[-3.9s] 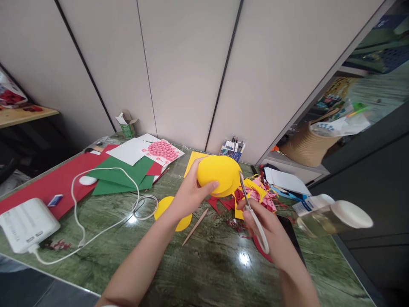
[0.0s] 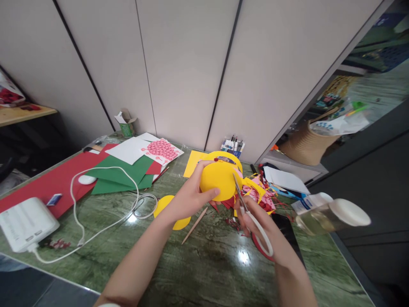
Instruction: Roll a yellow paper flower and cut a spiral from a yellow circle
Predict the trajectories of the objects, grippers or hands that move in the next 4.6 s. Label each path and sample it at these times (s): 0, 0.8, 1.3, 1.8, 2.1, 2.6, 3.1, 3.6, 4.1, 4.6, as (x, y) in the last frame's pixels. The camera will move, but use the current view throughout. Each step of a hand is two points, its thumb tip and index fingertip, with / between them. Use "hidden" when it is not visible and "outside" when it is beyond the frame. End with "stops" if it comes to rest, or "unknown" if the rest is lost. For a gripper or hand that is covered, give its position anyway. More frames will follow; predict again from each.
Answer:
yellow paper circle: (220, 178) (212, 182) (219, 167) (222, 172) (220, 172) (215, 174) (217, 179) (211, 182) (211, 186) (202, 192)
white-handled scissors: (247, 213) (243, 215) (240, 207) (242, 210) (242, 210) (239, 211) (241, 212) (239, 215) (239, 216) (236, 222)
left hand: (220, 190)/(217, 168) (211, 194)/(215, 171) (226, 180)/(214, 167) (225, 188)/(215, 166) (222, 188)/(215, 166) (217, 189)/(213, 168) (219, 194)/(216, 167) (211, 197)/(214, 169) (209, 202)/(214, 173) (200, 206)/(212, 179)
right hand: (241, 213)/(237, 215) (238, 220)/(234, 216) (232, 209)/(232, 212) (234, 211)/(233, 213) (233, 213)/(232, 215) (232, 214)/(231, 216) (233, 214)/(233, 218) (232, 217)/(232, 220) (232, 220)/(233, 223) (230, 226)/(231, 229)

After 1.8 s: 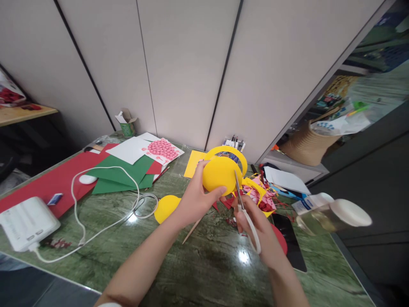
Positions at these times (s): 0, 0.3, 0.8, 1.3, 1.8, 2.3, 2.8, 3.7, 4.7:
yellow paper circle: (223, 172) (221, 172) (216, 173) (218, 178) (212, 182) (212, 186) (202, 192) (225, 179) (217, 182)
white-handled scissors: (243, 210) (242, 210) (240, 211) (242, 212) (240, 215) (240, 216) (236, 222) (248, 217) (245, 219)
left hand: (226, 188)/(216, 166) (223, 188)/(216, 166) (218, 189)/(214, 168) (220, 194)/(217, 167) (212, 197)/(215, 169) (210, 202)/(215, 173) (201, 206)/(213, 179) (227, 199)/(220, 174) (217, 202)/(217, 174)
right hand: (235, 211)/(234, 213) (234, 213)/(233, 215) (233, 214)/(232, 216) (234, 214)/(234, 218) (233, 217)/(233, 220) (233, 220)/(233, 223) (231, 226)/(232, 229) (238, 220)/(235, 220) (237, 225)/(235, 225)

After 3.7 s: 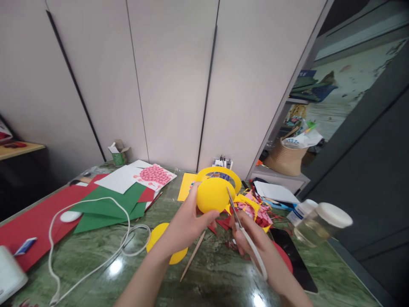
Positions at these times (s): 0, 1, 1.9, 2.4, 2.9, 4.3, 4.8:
yellow paper circle: (215, 193) (208, 195) (209, 203) (204, 210) (214, 188) (206, 200) (215, 188)
white-handled scissors: (241, 228) (238, 230) (240, 231) (240, 237) (240, 225) (239, 234) (238, 227)
left hand: (218, 210)/(211, 189) (209, 215)/(208, 189) (209, 224)/(212, 195) (198, 230)/(206, 201) (219, 203)/(214, 190) (207, 217)/(210, 197) (222, 202)/(215, 192)
right hand: (232, 231)/(230, 233) (232, 237)/(231, 239) (235, 238)/(233, 239) (238, 248)/(234, 247) (232, 230)/(234, 233) (234, 240)/(235, 245) (230, 230)/(230, 232)

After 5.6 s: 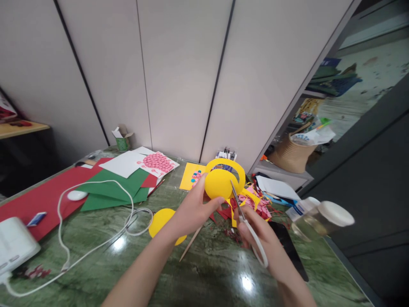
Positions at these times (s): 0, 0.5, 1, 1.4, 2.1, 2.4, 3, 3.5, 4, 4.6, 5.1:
left hand: (224, 198)/(224, 183) (216, 200)/(218, 185) (228, 193)/(224, 182) (228, 199)/(228, 185) (218, 201)/(222, 189) (227, 190)/(222, 182) (228, 195)/(227, 183) (224, 196)/(224, 184) (221, 196)/(222, 186) (226, 194)/(224, 185) unknown

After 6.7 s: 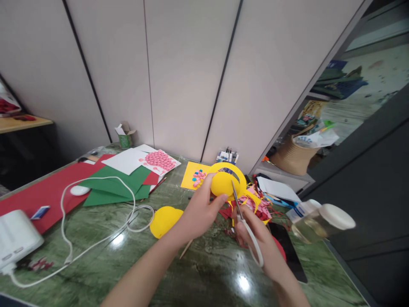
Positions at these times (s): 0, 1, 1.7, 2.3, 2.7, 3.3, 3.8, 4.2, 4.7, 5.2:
yellow paper circle: (224, 182) (226, 177) (228, 182) (227, 183) (227, 183) (224, 186) (227, 178) (234, 182) (231, 185) (224, 190)
left hand: (228, 194)/(228, 180) (226, 188)/(223, 177) (230, 196)/(231, 182) (230, 195)/(231, 182) (230, 195)/(230, 181) (224, 198)/(230, 184) (228, 189)/(219, 170) (233, 197)/(230, 174) (226, 198)/(231, 175) (216, 200)/(227, 179)
right hand: (234, 222)/(232, 223) (229, 217)/(231, 222) (238, 220)/(234, 222) (237, 221)/(234, 224) (237, 221)/(234, 223) (237, 225)/(235, 226) (233, 220)/(231, 218) (241, 221)/(238, 220) (243, 224)/(240, 226) (243, 230)/(241, 235)

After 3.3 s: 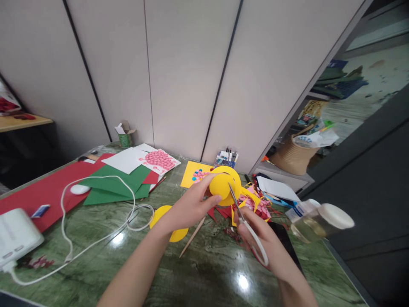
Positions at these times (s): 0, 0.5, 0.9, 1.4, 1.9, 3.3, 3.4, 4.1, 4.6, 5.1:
yellow paper circle: (224, 185) (227, 178) (233, 181) (231, 184) (223, 189) (229, 184) (228, 183) (217, 191) (226, 181) (230, 184)
left hand: (224, 197)/(229, 183) (227, 189)/(219, 169) (232, 196)/(230, 174) (226, 197)/(231, 174) (216, 199)/(227, 178) (227, 195)/(229, 175) (225, 195)/(228, 176) (216, 198)/(225, 182) (228, 190)/(223, 174) (227, 194)/(228, 177)
right hand: (236, 224)/(234, 225) (233, 219)/(230, 217) (241, 220)/(237, 219) (242, 223)/(239, 225) (242, 229)/(241, 234) (242, 224)/(239, 227) (242, 225)/(239, 227) (238, 230)/(237, 233) (237, 220)/(233, 222) (242, 224)/(238, 224)

